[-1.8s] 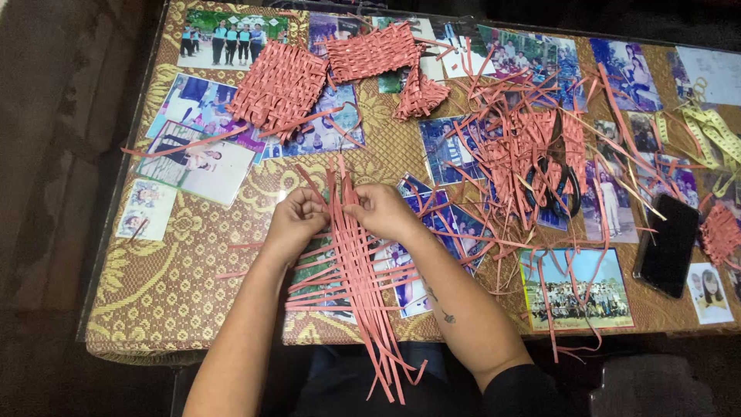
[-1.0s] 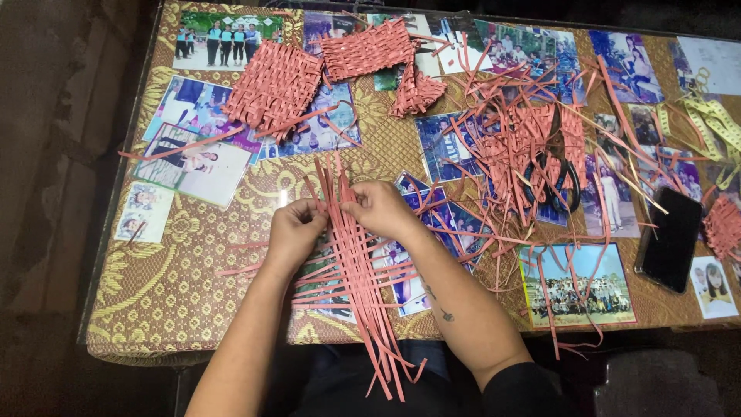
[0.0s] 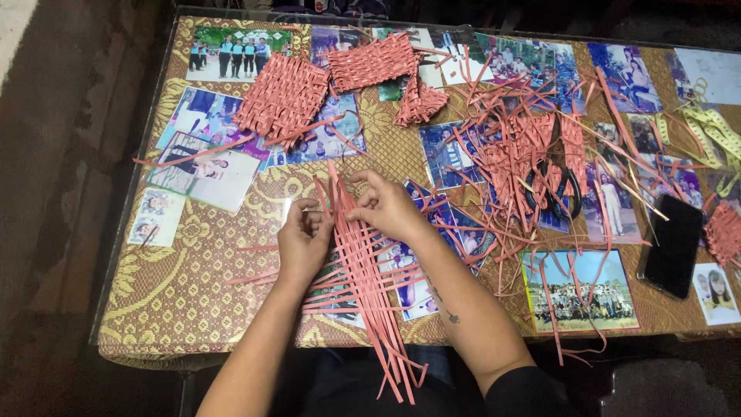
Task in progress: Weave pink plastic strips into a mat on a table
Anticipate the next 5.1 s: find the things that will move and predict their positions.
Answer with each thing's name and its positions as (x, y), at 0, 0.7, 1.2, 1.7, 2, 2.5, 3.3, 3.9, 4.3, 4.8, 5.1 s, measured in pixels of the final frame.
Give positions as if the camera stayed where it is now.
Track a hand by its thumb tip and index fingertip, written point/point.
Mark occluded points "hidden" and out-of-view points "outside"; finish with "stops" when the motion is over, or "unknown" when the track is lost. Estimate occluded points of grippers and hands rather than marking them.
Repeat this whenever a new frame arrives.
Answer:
left hand: (331, 223)/(317, 205) (327, 213)/(330, 208) (332, 216)/(330, 219) (334, 220)/(331, 223) (332, 221)/(328, 224) (333, 226)/(332, 221) (336, 226)/(336, 218) (385, 261)/(347, 224) (385, 271)/(355, 235) stops
right hand: (346, 219)/(350, 181) (352, 225)/(345, 184) (382, 212)/(378, 208) (384, 213)/(381, 211) (376, 207)/(372, 207) (368, 208)/(365, 210) (361, 210)/(357, 210) (377, 210)/(375, 210) (369, 217)/(366, 218) (385, 214)/(385, 215) (378, 213)/(375, 214)

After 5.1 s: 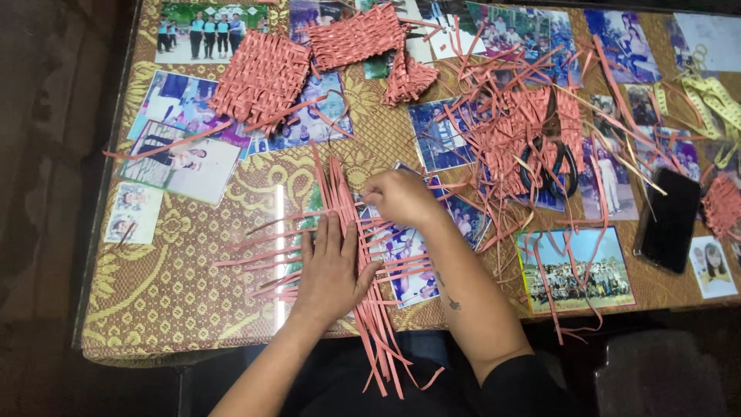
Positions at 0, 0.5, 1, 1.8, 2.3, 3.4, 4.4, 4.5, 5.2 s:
partly woven pink strip mat: (352, 256) (354, 253) (353, 251) (356, 253) (355, 254) (346, 245) (347, 241) (346, 240) (351, 248)
left hand: (381, 262)/(352, 224) (358, 244)/(326, 214) (355, 243)/(329, 213) (353, 243)/(335, 215) (352, 243)/(333, 216) (344, 229)/(323, 217) (345, 229)/(326, 222) stops
right hand: (369, 199)/(367, 200) (356, 205)/(355, 206) (371, 199)/(371, 202) (367, 202)/(365, 206) (362, 221)/(356, 214) (354, 222)/(347, 211) (357, 218)/(350, 210) (356, 217)/(349, 210) (362, 221)/(356, 214)

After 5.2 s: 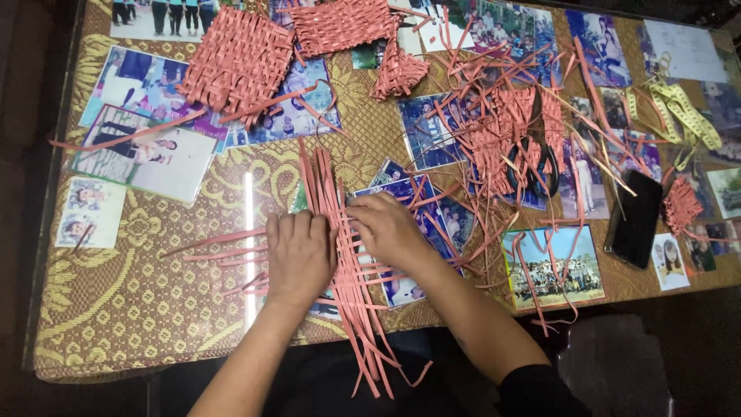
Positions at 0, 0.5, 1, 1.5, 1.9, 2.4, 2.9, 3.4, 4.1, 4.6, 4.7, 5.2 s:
partly woven pink strip mat: (343, 249) (337, 247) (335, 246) (332, 243) (334, 245) (337, 267) (333, 266) (335, 262) (334, 252) (332, 246) stops
left hand: (337, 232)/(321, 223) (335, 235)/(312, 213) (333, 237)/(310, 218) (331, 234)/(309, 216) (331, 233)/(311, 218) (324, 249)/(311, 230) (327, 322)/(338, 309) (325, 316)/(334, 308) (327, 289)/(333, 283) (329, 284)/(331, 282) stops
right hand: (354, 220)/(348, 213) (340, 221)/(337, 211) (341, 224)/(339, 213) (330, 218)/(336, 211) (329, 219)/(337, 213) (355, 238)/(353, 234) (367, 330)/(364, 318) (368, 307)/(364, 297) (360, 283)/(359, 282) (364, 277)/(359, 276) (366, 273)/(358, 274) (366, 266)/(360, 269)

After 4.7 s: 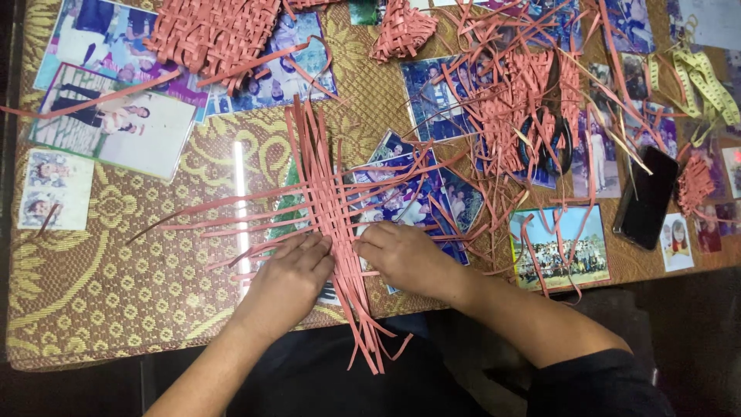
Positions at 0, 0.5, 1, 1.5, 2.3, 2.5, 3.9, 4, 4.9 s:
partly woven pink strip mat: (331, 221) (334, 217) (332, 223) (334, 221) (337, 220) (338, 220) (358, 232) (346, 226) (346, 229)
left hand: (329, 264)/(330, 261) (332, 260)/(332, 256) (333, 286)/(333, 266) (329, 277)/(334, 264) (327, 268)/(336, 261) (335, 272)/(339, 267) (343, 224)/(355, 189) (343, 222)/(354, 188) (371, 236)/(355, 192)
right hand: (368, 251)/(359, 252) (368, 243)/(362, 247) (365, 278)/(364, 271) (362, 271)/(362, 269) (367, 258)/(363, 257) (358, 256)/(365, 231) (367, 260)/(380, 228) (424, 236)/(436, 212) (632, 92)/(642, 77)

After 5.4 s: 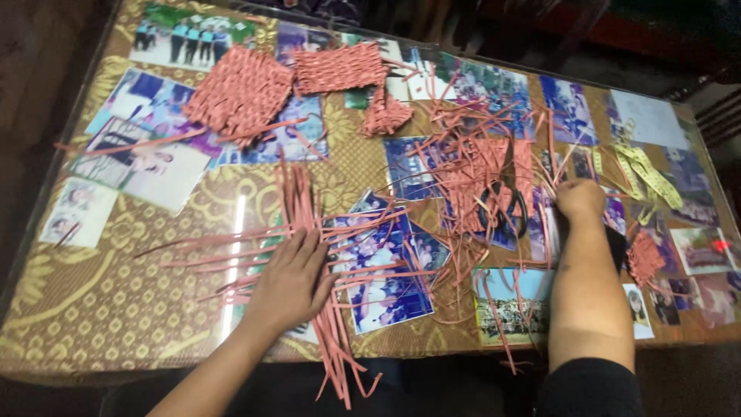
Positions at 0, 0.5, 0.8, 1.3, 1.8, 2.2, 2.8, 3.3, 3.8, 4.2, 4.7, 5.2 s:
long pink plastic strip: (551, 145) (665, 83) (354, 209) (412, 233) (405, 223) stops
left hand: (336, 275)/(326, 241) (314, 260)/(318, 246) (306, 263)/(304, 253) (280, 244)/(275, 218) (309, 306)/(309, 287) (304, 298)/(310, 289) (319, 304)/(302, 281) (320, 307)/(301, 288) (319, 310)/(302, 295) (310, 318)/(304, 302) (320, 322)/(303, 299) (318, 316)/(301, 299)
right hand: (561, 186)/(563, 188) (652, 150)/(645, 151) (422, 250)/(418, 248) (454, 302)/(458, 292) (352, 300)/(350, 290) (340, 293)/(336, 288) (319, 292)/(330, 278) (315, 293)/(328, 281) (314, 294)/(327, 286) (321, 317)/(329, 303) (328, 305)/(323, 298) (322, 300)/(319, 297)

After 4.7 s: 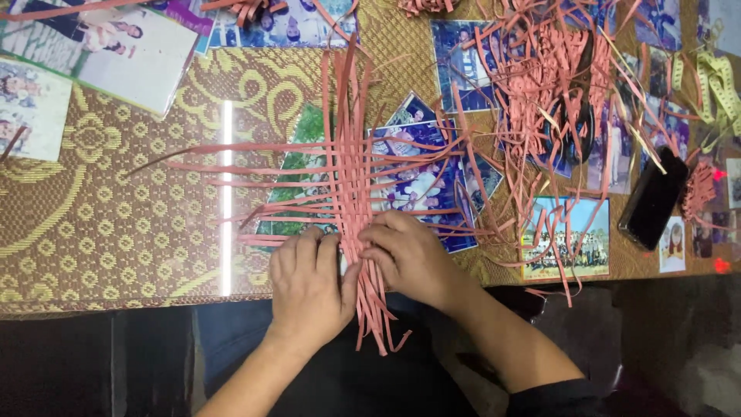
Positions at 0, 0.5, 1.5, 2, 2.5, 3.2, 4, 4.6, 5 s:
partly woven pink strip mat: (353, 202) (345, 200) (348, 201) (349, 196) (367, 204) (364, 211) (365, 207) (370, 192) (368, 187)
left hand: (358, 264)/(335, 237) (352, 256)/(331, 236) (352, 253)/(330, 226) (355, 252)/(333, 236) (350, 246)/(341, 226) (358, 261)/(348, 242) (357, 258)/(348, 236) (364, 240)/(357, 220) (363, 238)/(359, 226)
right hand: (366, 245)/(359, 237) (359, 239)/(354, 235) (353, 243)/(365, 224) (354, 235)/(366, 226) (378, 243)/(378, 236) (398, 246)/(380, 243) (377, 246)/(383, 231) (372, 236)/(390, 221) (376, 227)/(389, 219)

